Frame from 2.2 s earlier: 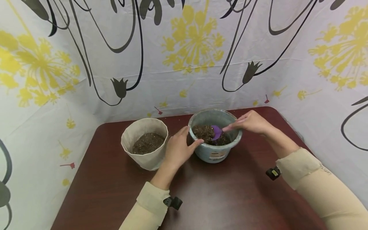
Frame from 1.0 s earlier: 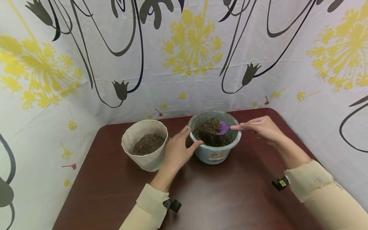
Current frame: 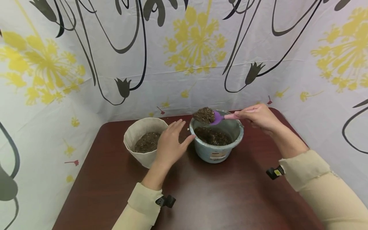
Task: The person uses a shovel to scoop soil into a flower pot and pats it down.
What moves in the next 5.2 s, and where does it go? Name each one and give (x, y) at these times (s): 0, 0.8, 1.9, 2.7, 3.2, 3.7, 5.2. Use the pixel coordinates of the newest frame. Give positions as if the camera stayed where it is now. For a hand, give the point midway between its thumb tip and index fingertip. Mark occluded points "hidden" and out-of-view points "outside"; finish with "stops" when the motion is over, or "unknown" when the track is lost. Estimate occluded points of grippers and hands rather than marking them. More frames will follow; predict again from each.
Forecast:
purple shovel with pink handle: (223, 117) (193, 118) (171, 120) (203, 113) (226, 117) (224, 119) hidden
left hand: (193, 128) (159, 136) (141, 145) (171, 133) (197, 134) (199, 132) (199, 131)
right hand: (235, 115) (204, 115) (183, 121) (217, 113) (241, 118) (235, 120) unknown

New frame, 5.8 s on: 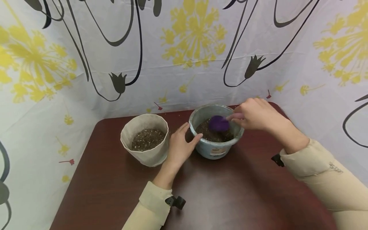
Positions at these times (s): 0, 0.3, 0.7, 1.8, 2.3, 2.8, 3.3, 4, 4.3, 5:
purple shovel with pink handle: (228, 119) (227, 115) (228, 124) (220, 133) (221, 131) (224, 130) (230, 126) (233, 125) (231, 123) (223, 119)
right hand: (239, 119) (238, 116) (237, 127) (231, 134) (232, 133) (234, 131) (241, 129) (245, 128) (243, 126) (234, 122)

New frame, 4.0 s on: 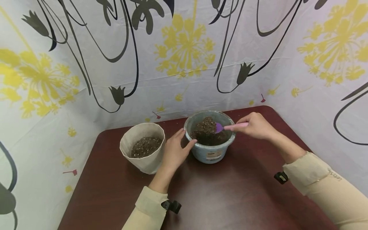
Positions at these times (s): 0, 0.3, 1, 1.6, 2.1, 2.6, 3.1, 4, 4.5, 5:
purple shovel with pink handle: (224, 128) (223, 126) (214, 123) (193, 121) (175, 124) (159, 130) (164, 124) (200, 120) (222, 119) (215, 125)
left hand: (194, 134) (189, 133) (162, 138) (145, 144) (136, 150) (133, 152) (134, 150) (171, 140) (194, 135) (194, 135)
right hand: (236, 130) (234, 128) (224, 125) (205, 121) (187, 125) (170, 130) (175, 126) (212, 121) (232, 119) (227, 124)

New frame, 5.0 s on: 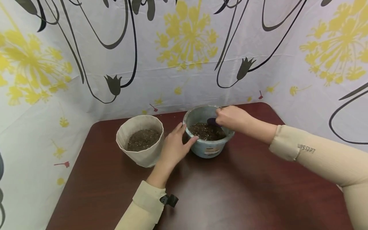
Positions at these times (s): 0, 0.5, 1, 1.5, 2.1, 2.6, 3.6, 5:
purple shovel with pink handle: (216, 121) (222, 129) (220, 131) (220, 126) (223, 124) (223, 121) (192, 115) (180, 113)
left hand: (195, 130) (195, 131) (195, 130) (195, 130) (195, 130) (191, 127) (144, 135) (143, 138)
right hand: (229, 119) (233, 127) (228, 131) (230, 125) (234, 121) (233, 119) (202, 113) (192, 114)

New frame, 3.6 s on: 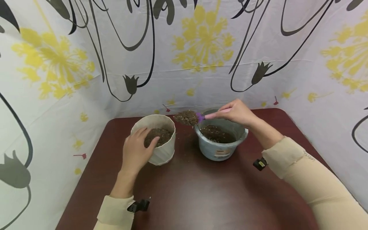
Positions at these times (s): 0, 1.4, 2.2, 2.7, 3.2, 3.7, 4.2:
purple shovel with pink handle: (205, 117) (193, 114) (227, 114) (223, 124) (232, 128) (234, 121) (231, 133)
left hand: (158, 134) (157, 136) (197, 129) (207, 132) stops
right hand: (216, 115) (205, 115) (238, 116) (231, 125) (240, 128) (243, 121) (239, 132)

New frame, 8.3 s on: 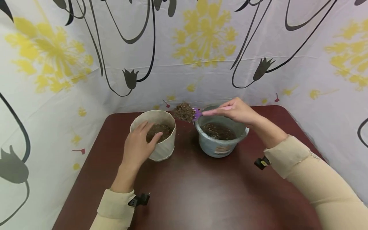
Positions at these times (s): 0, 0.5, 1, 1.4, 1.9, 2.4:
purple shovel with pink handle: (202, 114) (181, 118) (173, 120) (178, 115) (207, 112) (233, 116)
left hand: (161, 129) (146, 135) (144, 134) (145, 134) (160, 127) (195, 127)
right hand: (213, 112) (190, 116) (186, 124) (192, 120) (220, 115) (246, 118)

